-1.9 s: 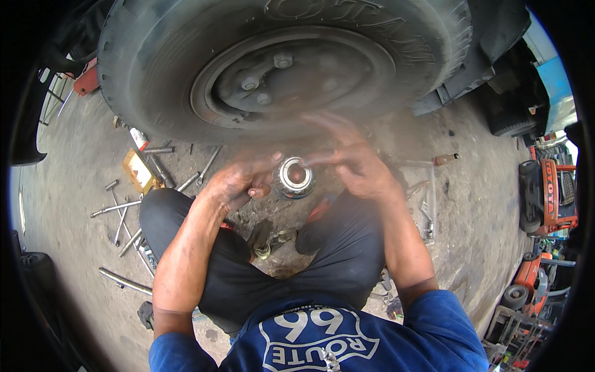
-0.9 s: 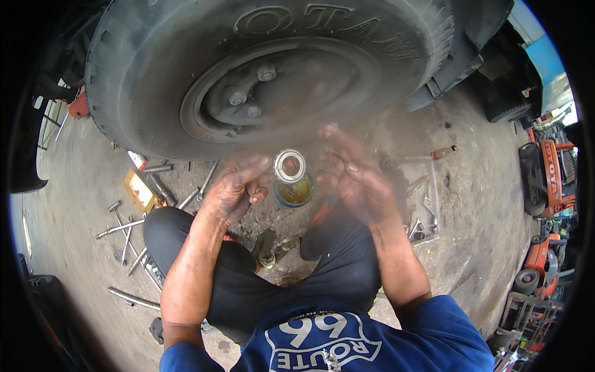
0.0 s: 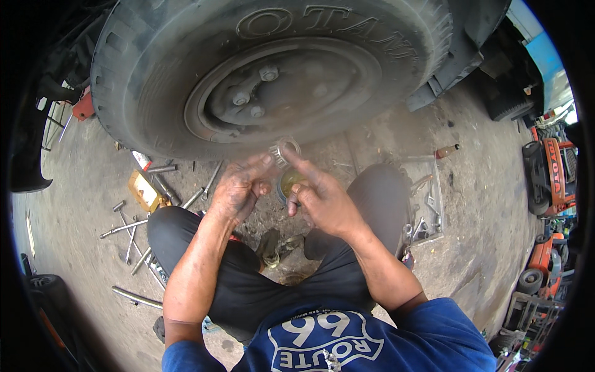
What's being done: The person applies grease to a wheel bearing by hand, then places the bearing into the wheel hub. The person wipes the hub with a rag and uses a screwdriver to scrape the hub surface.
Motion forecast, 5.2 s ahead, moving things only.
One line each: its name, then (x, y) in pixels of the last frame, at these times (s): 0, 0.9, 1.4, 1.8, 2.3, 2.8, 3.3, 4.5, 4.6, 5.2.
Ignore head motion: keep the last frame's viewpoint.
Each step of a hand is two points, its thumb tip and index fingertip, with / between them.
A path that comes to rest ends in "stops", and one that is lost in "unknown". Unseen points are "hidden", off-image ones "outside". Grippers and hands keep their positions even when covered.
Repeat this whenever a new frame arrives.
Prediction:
silver tapered roller bearing: (284, 153) (289, 156) (287, 163) (287, 165) (293, 167) (290, 165) stops
right hand: (298, 188)/(284, 147) (307, 173)/(296, 142) (308, 176)/(294, 151) (310, 185)/(289, 161) (317, 173)/(299, 156) (314, 193)/(291, 173) (308, 180)/(289, 165) (324, 193)/(309, 169) (323, 193)/(308, 169) (309, 200)/(294, 176)

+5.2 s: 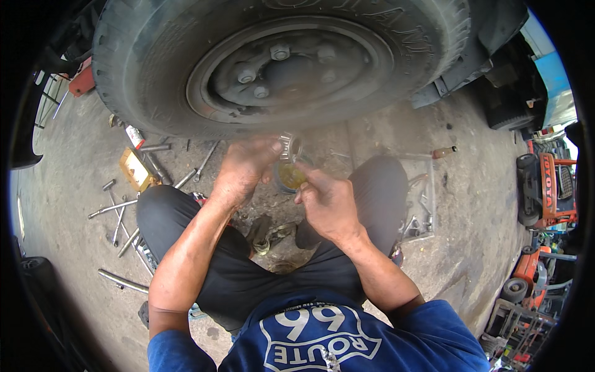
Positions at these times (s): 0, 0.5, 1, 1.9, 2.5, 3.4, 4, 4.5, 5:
silver tapered roller bearing: (290, 149) (256, 123) (258, 125) (268, 127) stops
left hand: (279, 146)/(284, 145) (250, 124)/(253, 125) (249, 125)/(255, 129) (247, 122)/(254, 126) (245, 124)/(253, 129) (252, 127)/(260, 132) (249, 125)/(257, 129) (256, 127)/(264, 127) (263, 132)/(267, 131)
right hand: (310, 185)/(296, 160) (297, 147)/(294, 153) (292, 160)/(291, 159) (296, 137)/(287, 129) (307, 154)/(290, 136) (297, 168)/(278, 148) (302, 172)/(284, 140) (300, 171)/(286, 139) (295, 177)/(281, 144)

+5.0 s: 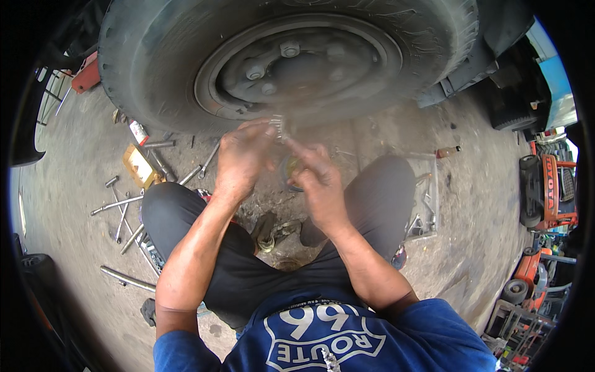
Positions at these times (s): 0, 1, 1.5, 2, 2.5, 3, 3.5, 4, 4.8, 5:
silver tapered roller bearing: (279, 127) (275, 125) (291, 151) (271, 140) (269, 137) (293, 144) (291, 143) (283, 125) (301, 124) (296, 123)
left hand: (272, 129)/(275, 128) (269, 131)/(268, 128) (285, 155)/(282, 148) (266, 138)/(263, 136) (266, 135)/(264, 133) (285, 142)/(290, 142) (284, 143)/(287, 142) (258, 123)/(270, 123) (277, 145)/(293, 126) (274, 143)/(294, 125)
right hand: (303, 175)/(290, 142) (312, 166)/(302, 147) (307, 145)/(301, 156) (285, 162)/(286, 162) (300, 160)/(296, 163) (322, 149)/(305, 128) (324, 157)/(301, 130) (316, 175)/(303, 141) (328, 136)/(294, 110) (336, 137)/(299, 117)

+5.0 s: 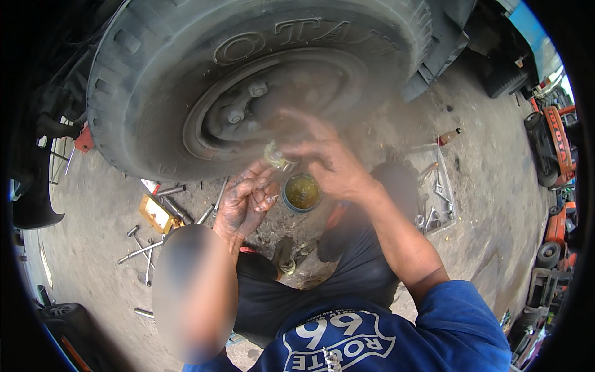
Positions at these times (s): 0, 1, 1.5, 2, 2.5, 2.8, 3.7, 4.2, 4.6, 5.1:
silver tapered roller bearing: (279, 157) (290, 162) (291, 163) (271, 153) (242, 146) (253, 148) (264, 143) (257, 141) (269, 162) (261, 164)
left hand: (262, 181)/(278, 158) (272, 190)/(284, 167) (268, 190)/(285, 167) (235, 181)/(262, 153) (213, 177)/(240, 143) (216, 176)/(247, 145) (216, 176)/(253, 145) (211, 174)/(248, 145) (222, 176)/(263, 157) (211, 179)/(254, 154)
right hand: (319, 161)/(279, 153) (322, 156)/(284, 145) (321, 158)/(285, 143) (332, 169)/(299, 164) (278, 201)/(264, 159) (291, 199)/(285, 140) (292, 198)/(286, 150) (286, 204)/(282, 152) (304, 172)/(274, 153) (311, 202)/(288, 170)

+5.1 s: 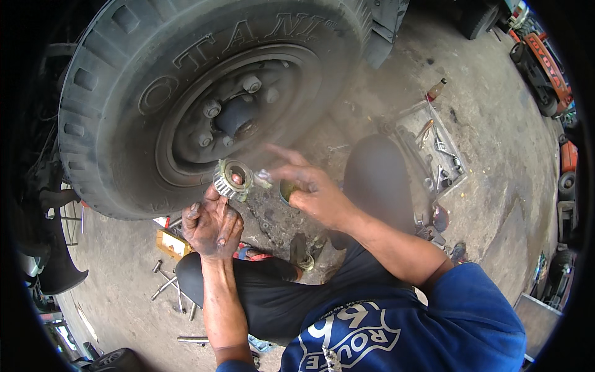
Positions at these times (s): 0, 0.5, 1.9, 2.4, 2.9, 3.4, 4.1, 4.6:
silver tapered roller bearing: (233, 179) (236, 181) (251, 157) (247, 167) (228, 172) (223, 184) (221, 169) (221, 170)
left hand: (192, 206)/(225, 172) (194, 206)/(226, 176) (211, 184)/(243, 162) (225, 175)/(243, 167) (196, 191)/(220, 179) (195, 199)/(217, 188) (193, 185)/(212, 176) (194, 187)/(213, 178)
right hand: (293, 201)/(261, 176) (290, 192)/(246, 170) (309, 219)/(306, 202) (314, 216)/(308, 200) (293, 183)/(295, 190) (298, 180)/(297, 181) (251, 153)/(248, 135) (257, 131)/(254, 126)

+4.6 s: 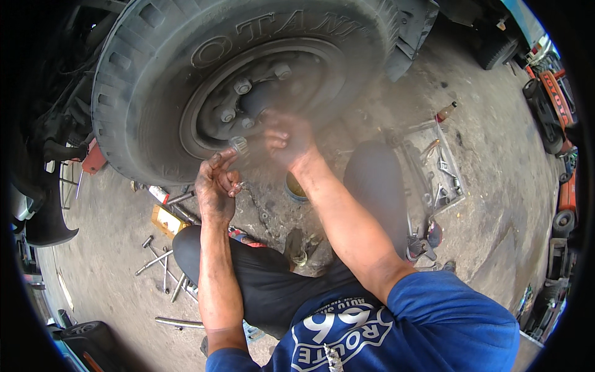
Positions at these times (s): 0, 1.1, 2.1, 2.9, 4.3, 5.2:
silver tapered roller bearing: (239, 146) (243, 150) (244, 147) (243, 147) (244, 148) (273, 120)
left hand: (211, 157)/(230, 152) (215, 160)/(234, 155) (217, 159)/(235, 153) (210, 156)/(232, 150) (215, 157)/(236, 151) (256, 130)/(267, 121)
right hand: (279, 117)/(276, 111) (263, 143)/(262, 116) (298, 173)/(302, 179) (297, 159)/(296, 160) (314, 109)/(294, 110) (289, 146)/(293, 134)

